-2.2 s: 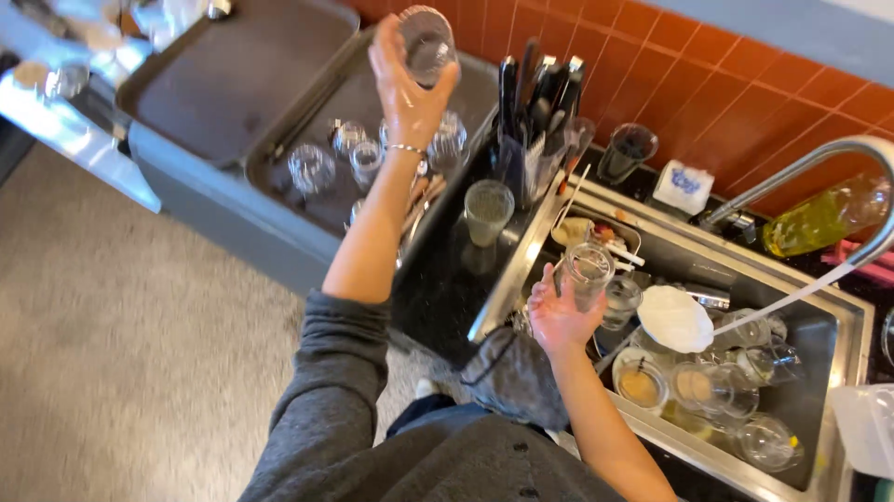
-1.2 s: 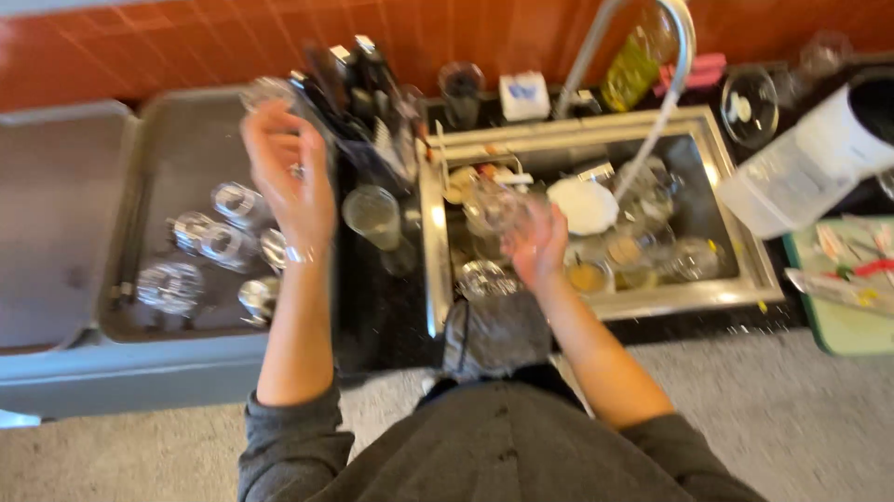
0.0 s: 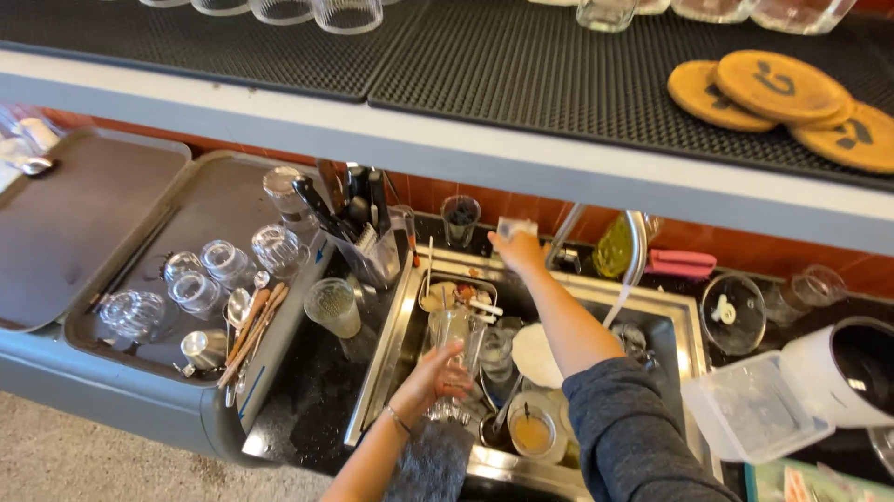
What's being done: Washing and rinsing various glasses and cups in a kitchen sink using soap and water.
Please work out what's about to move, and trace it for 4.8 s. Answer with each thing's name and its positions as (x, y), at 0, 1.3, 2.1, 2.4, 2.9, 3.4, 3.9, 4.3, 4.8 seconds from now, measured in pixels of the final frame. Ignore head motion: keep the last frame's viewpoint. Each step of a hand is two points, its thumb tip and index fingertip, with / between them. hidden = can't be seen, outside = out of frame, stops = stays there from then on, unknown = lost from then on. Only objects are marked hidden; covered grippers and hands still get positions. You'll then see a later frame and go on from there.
clear drinking glass: (455, 346) (504, 344) (505, 359) (516, 352) (547, 348) (592, 335) (510, 344) (309, 352) (292, 349)
blue scrub sponge: hidden (503, 362) (508, 385) (555, 355) (573, 346) (594, 383) (557, 380) (444, 377) (416, 374)
left hand: (455, 348)/(461, 345) (479, 319)/(486, 325) (490, 341)/(494, 341) (515, 382)/(518, 331) (554, 386)/(551, 336) (604, 368)/(586, 308) (518, 377)/(500, 323) (348, 359)/(301, 336) (328, 363)/(282, 334)
right hand: (489, 235)/(507, 244) (515, 381)/(507, 348) (493, 386)/(490, 371) (525, 351)/(524, 359) (550, 332)/(546, 350) (614, 336)/(581, 325) (568, 353)/(554, 365) (448, 356)/(446, 355) (423, 367)/(420, 358)

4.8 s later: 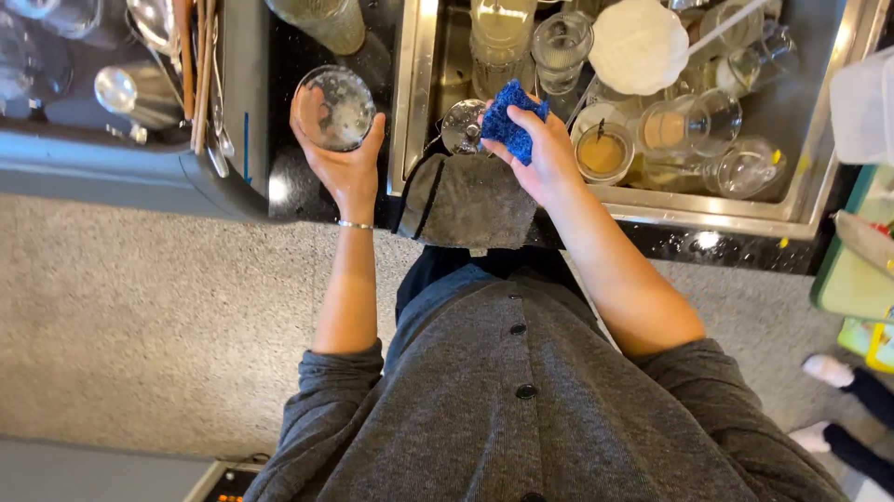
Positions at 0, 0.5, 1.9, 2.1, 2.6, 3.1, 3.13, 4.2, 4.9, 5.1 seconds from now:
clear drinking glass: (335, 109) (405, 139) stops
blue scrub sponge: (513, 120) (710, 103) (802, 115) (809, 116) (745, 63) (666, 123) (670, 113) (692, 112) (683, 123) (643, 142)
clear drinking glass: (691, 124) hidden (721, 46) (717, 42) (650, 87) (661, 86) (661, 87) (660, 89) (680, 98) (659, 104)
left hand: (384, 120)/(308, 89) (566, 182)/(555, 131) (716, 88)/(731, 5) (726, 68)/outside (648, 44)/(655, 71) (659, 134)/(700, 74) (656, 138)/(694, 81) (660, 66)/(636, 56) (675, 98)/(657, 65) (645, 60)/(648, 103)
right hand: (512, 108)/(502, 97) (769, 85)/(722, 70) (845, 98)/(822, 85) (853, 100)/(827, 88) (761, 51)/(753, 51) (679, 79)/(637, 101) (665, 99)/(637, 109) (771, 66)/(675, 69) (682, 105)/(666, 86) (630, 140)/(621, 113)

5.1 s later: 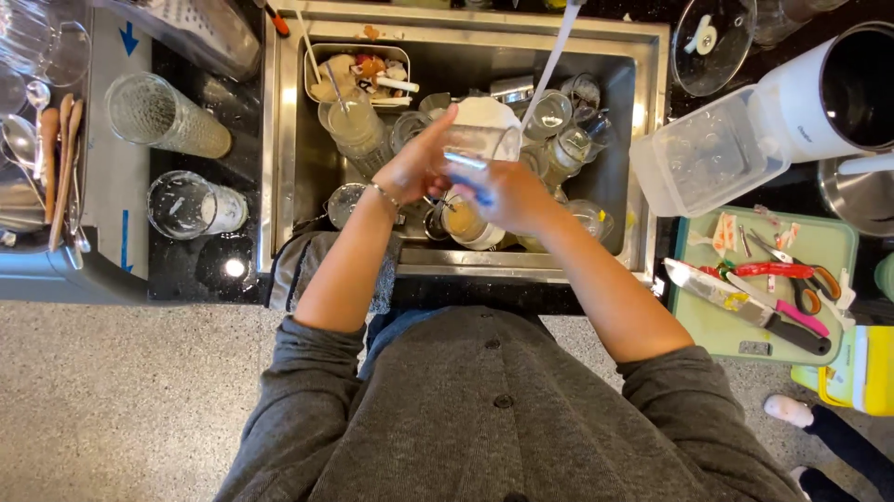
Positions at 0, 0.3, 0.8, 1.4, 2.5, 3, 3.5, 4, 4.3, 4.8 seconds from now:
blue scrub sponge: (472, 183) (487, 166) (477, 161) (497, 165) (479, 189) (476, 175) (488, 183) (489, 171) (483, 182) (490, 172)
clear drinking glass: (481, 148) (477, 145) (477, 143) (482, 137) (482, 148) (477, 150) (478, 159) (481, 154) (482, 158) (468, 173)
left hand: (453, 112)/(478, 148) (459, 150)/(463, 124) (456, 140)/(463, 117) (455, 125)/(468, 116) (448, 117)/(468, 145) (461, 133)/(468, 126) (469, 165)/(459, 134) (455, 142)/(466, 124) (466, 143)/(462, 133) (464, 185)/(469, 166)
right hand: (459, 182)/(448, 159) (468, 158)/(459, 145) (464, 171)/(456, 143) (467, 175)/(458, 156) (454, 188)/(447, 173) (456, 189)/(457, 172) (468, 175)/(457, 160) (465, 182)/(460, 159) (457, 184)/(455, 170) (472, 170)/(490, 184)

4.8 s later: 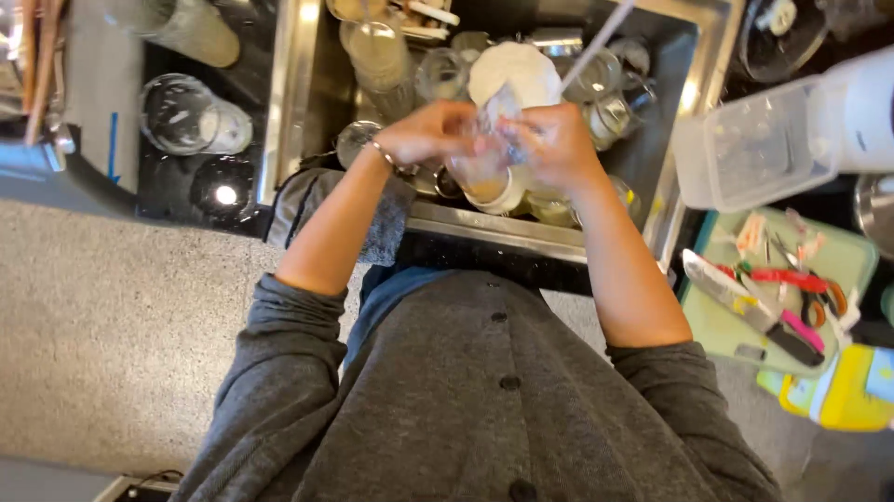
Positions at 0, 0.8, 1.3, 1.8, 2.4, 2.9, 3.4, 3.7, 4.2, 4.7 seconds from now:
blue scrub sponge: (511, 141) (363, 142) (362, 136) (538, 120) (639, 155) (646, 150) (645, 155) (637, 160) (625, 156) (553, 151)
clear drinking glass: (486, 139) (137, 131) (181, 131) (160, 118) stops
clear drinking glass: hidden (540, 180) (540, 180) (540, 180) (540, 180) (534, 168) (610, 78) (620, 59) (561, 36) (451, 39)
left hand: (481, 151)/(487, 132) (219, 142)/(121, 120) (240, 146)/(154, 105) (432, 188)/(427, 143) (499, 195)/(528, 143) (502, 195)/(533, 151) (569, 120)/(587, 53) (577, 100)/(607, 20) (553, 69)/outside outside/(427, 0)
right hand: (493, 137)/(509, 154) (358, 119)/(343, 86) (363, 96)/(353, 100) (559, 107)/(552, 76) (657, 144)/(644, 122) (663, 139)/(653, 119) (662, 145)/(656, 126) (655, 150)/(649, 133) (640, 144)/(632, 130) (560, 140)/(555, 126)

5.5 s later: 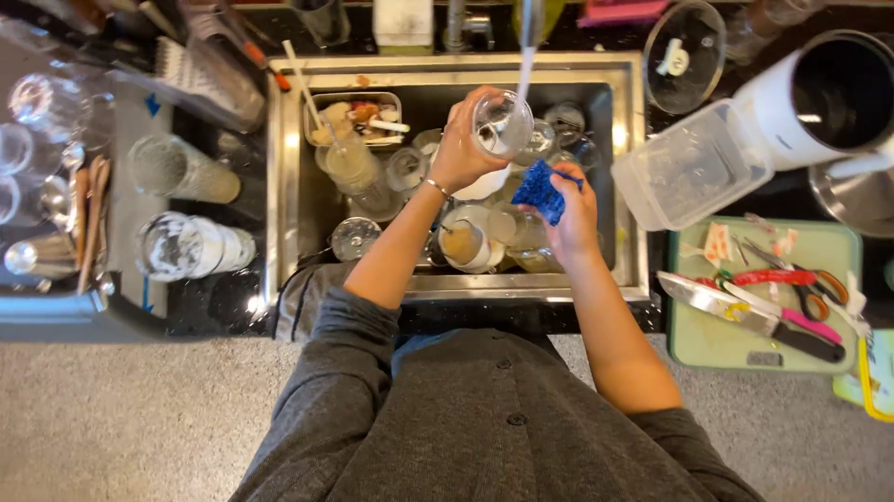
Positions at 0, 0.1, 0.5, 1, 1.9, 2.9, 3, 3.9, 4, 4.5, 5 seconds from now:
blue scrub sponge: (542, 191) (546, 198) (557, 200) (509, 179) (546, 189) (480, 155) (478, 177) (485, 183) (465, 190) (496, 180) (491, 196)
clear drinking glass: (500, 124) (501, 117) (515, 126) (509, 146) (475, 127) (464, 162) (463, 166) (460, 158) (477, 164) (482, 164) (482, 173)
left hand: (509, 160)/(496, 91) (520, 144)/(495, 85) (526, 156)/(508, 94) (515, 174)/(511, 117) (494, 148)/(465, 104) (472, 199)/(459, 149) (473, 208)/(470, 145) (459, 144)/(449, 141) (449, 140)/(457, 146) (475, 163)/(472, 142) (459, 159)/(470, 156)
right hand: (557, 178)/(556, 170) (561, 187)/(559, 177) (573, 190)/(569, 184) (493, 157)/(488, 143) (546, 162)/(548, 154) (501, 132)/(488, 148) (494, 150)/(489, 175) (484, 179)/(466, 164) (459, 201)/(451, 173) (476, 188)/(466, 176) (472, 205)/(461, 189)

